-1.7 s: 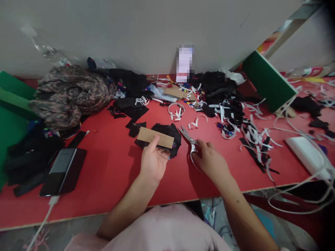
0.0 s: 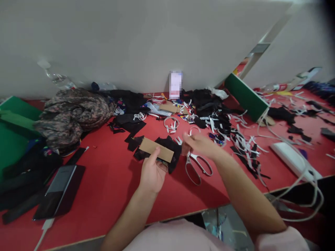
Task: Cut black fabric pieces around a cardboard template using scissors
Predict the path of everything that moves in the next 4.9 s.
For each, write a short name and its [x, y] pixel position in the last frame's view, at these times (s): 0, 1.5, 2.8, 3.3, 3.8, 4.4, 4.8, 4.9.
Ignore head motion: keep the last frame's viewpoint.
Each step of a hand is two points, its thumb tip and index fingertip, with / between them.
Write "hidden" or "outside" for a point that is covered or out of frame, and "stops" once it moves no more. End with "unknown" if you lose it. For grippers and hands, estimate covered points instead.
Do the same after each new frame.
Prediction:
metal scissors: [191, 155] [191, 155] [207, 182] [193, 189] [183, 180] [180, 176] stops
brown cardboard template: [157, 150] [162, 153] [155, 151] [149, 150] stops
left hand: [161, 147]/[161, 144] [168, 155]/[169, 151] [159, 151]/[159, 148] [152, 150]/[152, 145] stops
right hand: [183, 135]/[180, 152] [176, 133]/[173, 130] [214, 177]/[204, 187] [199, 186]/[193, 199] [188, 175]/[188, 194] [186, 172]/[185, 190] [186, 172]/[189, 189] [186, 172]/[187, 189]

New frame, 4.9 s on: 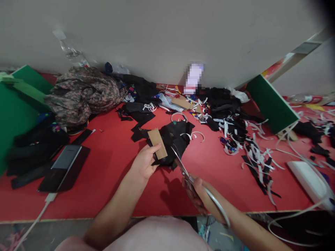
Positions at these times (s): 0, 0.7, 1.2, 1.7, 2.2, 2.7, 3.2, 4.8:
right hand: [194, 176]/[192, 193] [194, 175]/[189, 191] [192, 174]/[190, 192] [192, 174]/[190, 190] [191, 175]/[188, 191] [190, 174]/[189, 189] [189, 172]/[186, 188] unknown

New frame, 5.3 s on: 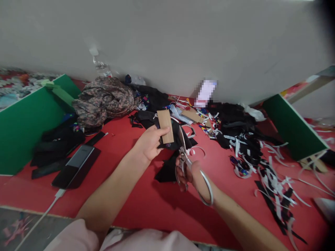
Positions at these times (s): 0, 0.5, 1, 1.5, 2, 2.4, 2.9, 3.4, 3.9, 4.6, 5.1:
brown cardboard template: [166, 126] [167, 132] stops
black fabric piece: [171, 133] [174, 138] stops
left hand: [171, 130]/[170, 126] [171, 134]/[171, 132] [174, 135]/[173, 133] [173, 135]/[172, 132] stops

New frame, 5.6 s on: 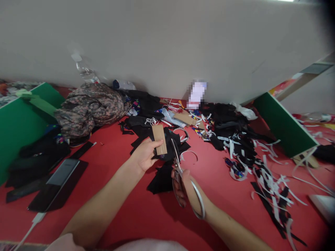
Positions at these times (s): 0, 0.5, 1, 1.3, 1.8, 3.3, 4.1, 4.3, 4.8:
brown cardboard template: [160, 139] [160, 140] [161, 141] [161, 141] [163, 143] [165, 144] [165, 145] stops
black fabric piece: [169, 144] [169, 144] [169, 145] [170, 145] [171, 146] [173, 148] [173, 148] stops
left hand: [164, 142]/[164, 138] [165, 142]/[165, 139] [166, 142]/[165, 140] [167, 143]/[166, 140] [168, 145]/[168, 141] [171, 146]/[171, 144] [171, 147]/[171, 145] [172, 147]/[172, 145] [173, 149]/[173, 146]

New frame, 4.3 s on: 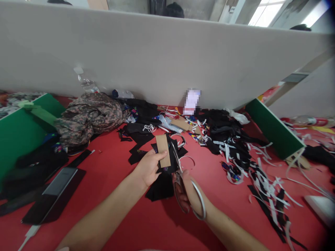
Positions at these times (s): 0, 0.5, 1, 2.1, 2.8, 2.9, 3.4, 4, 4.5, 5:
metal scissors: [180, 172] [180, 172] [181, 171] [181, 172] [182, 172] [182, 172] [179, 169] [192, 167] [190, 168] [185, 166]
brown cardboard template: [163, 151] [164, 152] [165, 153] [166, 154] [168, 155] [167, 155] [152, 142] [170, 159] [172, 161] [162, 153]
black fabric piece: [171, 154] [171, 156] [172, 156] [173, 158] [174, 159] [174, 159] [160, 145] [176, 158] [177, 158] [170, 157]
left hand: [169, 153]/[169, 150] [170, 154]/[170, 151] [171, 155]/[172, 151] [172, 156]/[174, 153] [174, 157]/[175, 154] [174, 157]/[175, 154] [155, 143]/[154, 140] [178, 160]/[180, 156] [175, 154]/[174, 149] [165, 147]/[164, 142]
right hand: [185, 169]/[174, 181] [186, 168]/[174, 180] [187, 167]/[177, 184] [186, 167]/[179, 186] [187, 167]/[181, 186] [185, 168]/[181, 186] [178, 171]/[173, 176] [179, 170]/[180, 161] [178, 171]/[176, 164] [179, 168]/[176, 169]

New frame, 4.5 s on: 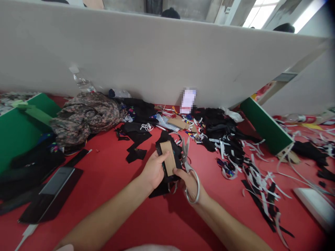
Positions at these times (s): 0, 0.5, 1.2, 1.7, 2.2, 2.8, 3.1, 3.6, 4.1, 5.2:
metal scissors: [186, 165] [181, 162] [175, 168] [178, 168] stops
brown cardboard template: [169, 158] [158, 151] [158, 151] [162, 154] [164, 157] [164, 158] [164, 157] [165, 158] [162, 155] [164, 158]
black fabric piece: [174, 155] [166, 154] [165, 154] [169, 158] stops
left hand: [171, 151]/[171, 146] [162, 145]/[161, 139] [161, 145]/[161, 140] [166, 148]/[166, 143] [169, 150]/[168, 145] [169, 150]/[168, 145] [168, 150]/[168, 145] [169, 150]/[168, 144] [165, 148]/[165, 142] [169, 150]/[168, 144]
right hand: [174, 168]/[172, 161] [175, 165]/[173, 166] [176, 167]/[168, 175] [182, 165]/[173, 185] [183, 166]/[174, 184] [183, 165]/[177, 181] [182, 166]/[175, 184] [182, 167]/[177, 184] [182, 166]/[176, 188] [183, 166]/[177, 184]

